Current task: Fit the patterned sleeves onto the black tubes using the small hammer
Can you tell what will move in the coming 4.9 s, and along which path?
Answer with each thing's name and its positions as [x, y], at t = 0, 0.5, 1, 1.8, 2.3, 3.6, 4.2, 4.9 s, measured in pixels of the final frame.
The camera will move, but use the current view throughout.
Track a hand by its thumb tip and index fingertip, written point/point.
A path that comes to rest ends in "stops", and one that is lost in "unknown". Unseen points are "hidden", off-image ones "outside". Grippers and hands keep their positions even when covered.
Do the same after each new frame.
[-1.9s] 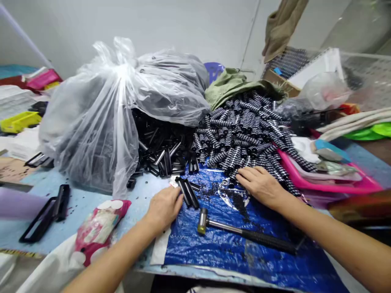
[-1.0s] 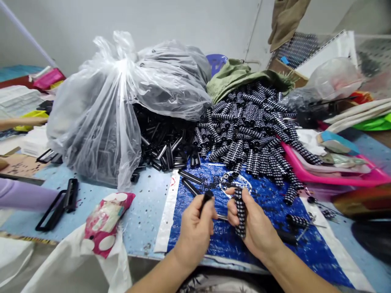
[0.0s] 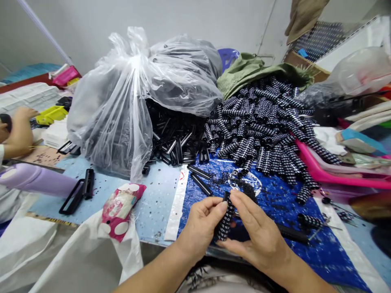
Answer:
small hammer with yellow tip: [266, 226] [253, 219] [234, 236] [261, 223] [261, 223] [261, 223] [261, 223] [232, 204]
black plastic tube: [219, 218] [193, 208] [194, 209] hidden hidden hidden hidden hidden
patterned sleeve: [226, 218] [197, 206] [197, 205] hidden hidden hidden hidden hidden
black plastic tube: [202, 185] [202, 185] [202, 185] [200, 183] [195, 179] [219, 192] [219, 203] [195, 196]
patterned sleeve: hidden hidden hidden hidden [257, 154] [229, 200] [224, 205] [199, 195]
left hand: [231, 203]/[234, 208] [201, 212]/[196, 209] [203, 216]/[192, 206] [188, 194]/[194, 195] [197, 184]/[192, 193] [234, 192]/[226, 202] [228, 189]/[227, 193] [204, 205]/[194, 200]
right hand: [225, 228]/[236, 199] [257, 225]/[251, 215] [229, 236]/[217, 226] [248, 181]/[249, 181] [250, 161]/[259, 156] [231, 219]/[241, 179] [224, 221]/[234, 185] [230, 207]/[223, 204]

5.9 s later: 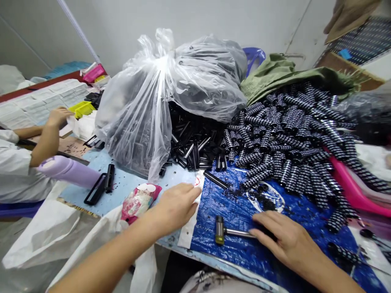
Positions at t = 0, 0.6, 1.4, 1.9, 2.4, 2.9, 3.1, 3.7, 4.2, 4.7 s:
small hammer with yellow tip: [260, 237] [270, 236] [270, 236] [270, 236] [270, 236] [266, 225] [250, 221] [243, 239] [255, 232] [259, 231]
black plastic tube: [216, 180] [203, 190] [243, 204] [238, 209] [239, 216] [207, 205] [206, 203] [198, 214] hidden hidden
patterned sleeve: hidden [262, 191] [268, 214] [249, 215] [245, 218] [210, 204] [209, 203] [202, 210] hidden hidden
left hand: [196, 202]/[199, 198] [203, 183]/[205, 190] [267, 215]/[253, 210] [242, 200]/[242, 217] [252, 204]/[250, 208] [213, 213]/[210, 207] [216, 213]/[206, 209] [197, 221]/[191, 214] [199, 163]/[189, 164] [190, 171]/[188, 169]
right hand: [255, 228]/[253, 218] [271, 198]/[265, 185] [278, 189]/[255, 190] [245, 232]/[263, 195] [242, 226]/[254, 199] [267, 232]/[259, 221] [247, 222]/[242, 217] [243, 242]/[233, 234] [248, 220]/[246, 214] [256, 172]/[250, 170]

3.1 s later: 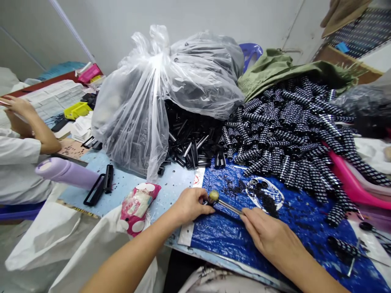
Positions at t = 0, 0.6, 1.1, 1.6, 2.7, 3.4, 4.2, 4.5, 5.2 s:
small hammer with yellow tip: [249, 218] [242, 236] [254, 228] [258, 227] [258, 227] [258, 227] [262, 213] [246, 218] [249, 229]
black plastic tube: [205, 201] [197, 212] hidden hidden hidden hidden hidden hidden hidden
patterned sleeve: [208, 201] [201, 208] hidden hidden hidden hidden hidden hidden hidden
black plastic tube: hidden hidden hidden [183, 159] [236, 200] [233, 208] [204, 205] [199, 212] [122, 272]
patterned sleeve: hidden hidden hidden hidden [248, 198] [238, 212] [208, 203] [202, 207] [122, 269]
left hand: [215, 211]/[205, 207] [197, 219]/[190, 212] [197, 161]/[188, 163] [188, 169]/[187, 167] [255, 204]/[250, 205] [242, 196]/[241, 200] [210, 215]/[205, 208] [211, 216]/[202, 206] [158, 248]/[161, 235]
right hand: [247, 218]/[241, 214] [242, 239]/[233, 231] [248, 217]/[245, 210] [255, 169]/[248, 167] [255, 203]/[248, 175] [235, 224]/[250, 193] [256, 216]/[248, 210] [244, 221]/[234, 214] [245, 231]/[246, 227]

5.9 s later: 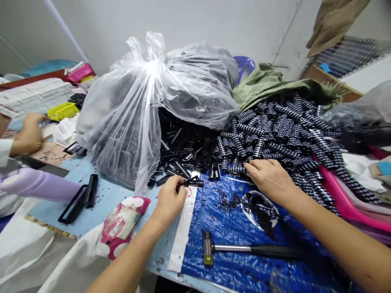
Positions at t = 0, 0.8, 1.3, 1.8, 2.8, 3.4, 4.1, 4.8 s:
small hammer with yellow tip: [252, 250] [252, 250] [252, 250] [252, 250] [236, 236] [247, 247] [252, 246] [252, 246]
black plastic tube: [180, 184] [219, 215] [224, 221] [229, 232] hidden outside hidden hidden
patterned sleeve: hidden [260, 231] [237, 223] [235, 237] hidden outside hidden hidden
black plastic tube: hidden hidden hidden hidden hidden hidden [179, 179] [203, 218]
patterned sleeve: hidden hidden hidden hidden hidden hidden [260, 173] [265, 223]
left hand: [182, 187]/[186, 185] [225, 211]/[228, 221] [245, 232]/[233, 235] [234, 216]/[238, 226] unknown
right hand: [249, 169]/[246, 169] [264, 200]/[243, 203] [232, 260]/[248, 205] [232, 256]/[247, 221] [233, 240]/[223, 230] [244, 251]/[239, 243] [257, 181]/[267, 175] [268, 195]/[251, 201]

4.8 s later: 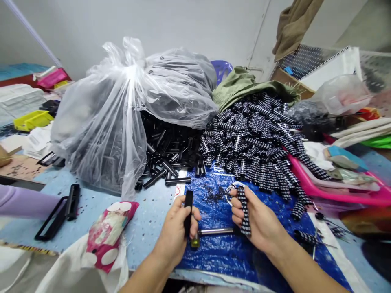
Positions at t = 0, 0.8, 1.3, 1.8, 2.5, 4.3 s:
small hammer with yellow tip: [235, 231] [235, 231] [235, 231] [233, 230] [211, 253] [235, 235]
black plastic tube: [188, 213] [207, 218] [210, 226] [179, 220] [181, 225] hidden
patterned sleeve: [243, 210] [218, 220] [215, 229] [183, 216] [184, 218] hidden
black plastic tube: [178, 181] [178, 181] [178, 181] [178, 181] [178, 181] [207, 200]
left hand: [193, 205]/[192, 205] [221, 221]/[216, 226] [218, 214]/[221, 218] [187, 223]/[185, 219] [191, 228]/[181, 220] [211, 198]/[212, 202]
right hand: [244, 185]/[232, 192] [219, 246]/[226, 204] [214, 242]/[220, 210] [233, 235]/[227, 229] [208, 253]/[202, 248] [222, 212]/[223, 203]

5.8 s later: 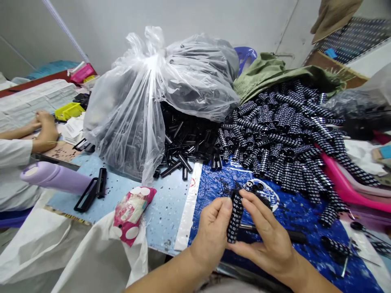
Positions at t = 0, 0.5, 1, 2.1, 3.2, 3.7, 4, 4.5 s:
small hammer with yellow tip: [256, 230] [252, 229] [238, 218] [244, 227] [254, 224] stops
black plastic tube: [229, 212] [198, 204] [196, 210] hidden hidden hidden hidden hidden
patterned sleeve: [234, 217] [202, 201] [200, 207] hidden hidden hidden hidden hidden
black plastic tube: hidden hidden hidden hidden [189, 195] [224, 203] [223, 204] [227, 213]
patterned sleeve: hidden hidden hidden hidden [262, 189] [253, 204] [235, 201] [233, 218]
left hand: [231, 201]/[235, 216] [209, 206]/[208, 203] [207, 216]/[198, 211] [171, 171]/[174, 171] [193, 195]/[187, 193] [244, 208]/[237, 207] [246, 211]/[236, 214] [227, 198]/[233, 215]
right hand: [232, 235]/[247, 206] [249, 231]/[245, 219] [240, 222]/[234, 215] [248, 224]/[245, 217] [271, 172]/[255, 178] [261, 182]/[240, 184] [239, 243]/[251, 177] [231, 236]/[245, 201]

